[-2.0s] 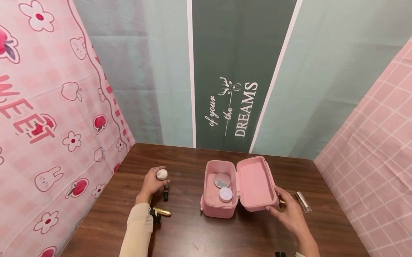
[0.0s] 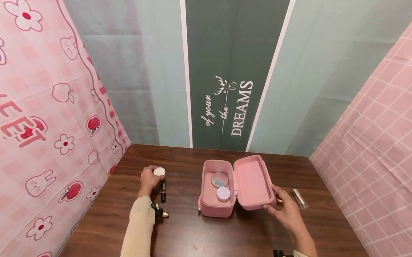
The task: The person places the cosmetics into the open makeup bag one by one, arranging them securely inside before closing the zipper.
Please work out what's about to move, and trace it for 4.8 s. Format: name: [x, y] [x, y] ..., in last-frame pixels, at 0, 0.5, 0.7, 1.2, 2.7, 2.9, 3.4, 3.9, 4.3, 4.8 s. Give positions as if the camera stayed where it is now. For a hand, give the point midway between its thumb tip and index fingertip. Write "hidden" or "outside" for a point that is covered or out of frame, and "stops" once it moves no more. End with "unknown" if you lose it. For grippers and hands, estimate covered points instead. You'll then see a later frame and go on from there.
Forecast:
small round white cosmetic jar: [159, 172] [158, 173] [158, 173] [160, 175] [177, 177] [178, 177] [181, 178] [187, 174] [193, 173] [198, 173]
left hand: [162, 174] [161, 174] [160, 174] [164, 177] [182, 178] [184, 179] [186, 180] [191, 177] [198, 176] [202, 177]

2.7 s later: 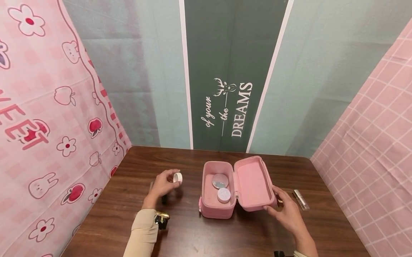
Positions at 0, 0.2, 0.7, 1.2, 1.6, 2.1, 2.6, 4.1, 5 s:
small round white cosmetic jar: [178, 178] [179, 177] [182, 178] [188, 175] [194, 174] [199, 174] [199, 175] [219, 192] [216, 202]
left hand: [183, 179] [184, 180] [186, 181] [192, 177] [198, 176] [203, 177] [202, 180] [220, 192] [221, 203]

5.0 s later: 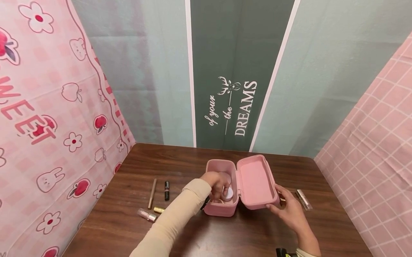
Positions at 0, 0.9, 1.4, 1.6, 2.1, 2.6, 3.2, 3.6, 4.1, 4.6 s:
left hand: [223, 201] [228, 191] [223, 189] [221, 187] [214, 180] [207, 179] [194, 179] [185, 181] [174, 184] [169, 187]

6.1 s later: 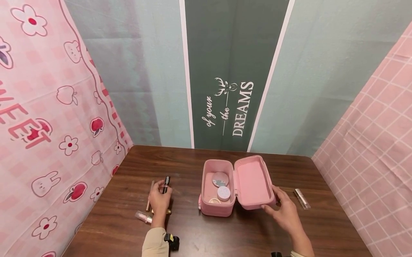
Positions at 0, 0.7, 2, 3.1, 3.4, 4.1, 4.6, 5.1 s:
black lipstick tube: [166, 185] [167, 183] [183, 173] [201, 169] [204, 168] [207, 166] [207, 175] [207, 185]
left hand: [168, 187] [170, 184] [186, 174] [204, 170] [207, 169] [208, 166] stops

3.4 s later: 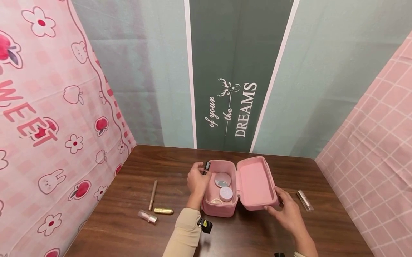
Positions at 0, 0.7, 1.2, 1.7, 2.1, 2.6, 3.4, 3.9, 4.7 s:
black lipstick tube: [207, 168] [210, 166] [210, 175] [210, 183] stops
left hand: [209, 169] [211, 166] [213, 166] [214, 166] [223, 176] [223, 180] [209, 191] [197, 197] [187, 203]

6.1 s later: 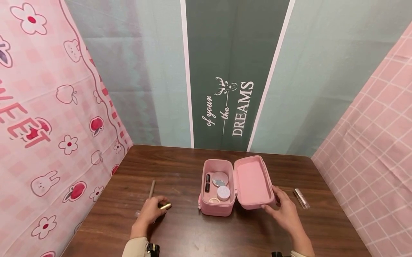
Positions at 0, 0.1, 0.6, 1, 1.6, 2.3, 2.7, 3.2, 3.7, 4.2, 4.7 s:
gold lipstick tube: [165, 207] [166, 206] [165, 200] [164, 197] [165, 194] [176, 185] [181, 181] [189, 178] [193, 174] [199, 170] [202, 168]
left hand: [169, 209] [170, 208] [170, 203] [169, 197] [168, 194] [180, 186] [185, 182] [192, 179] [196, 175] [203, 171] [207, 169]

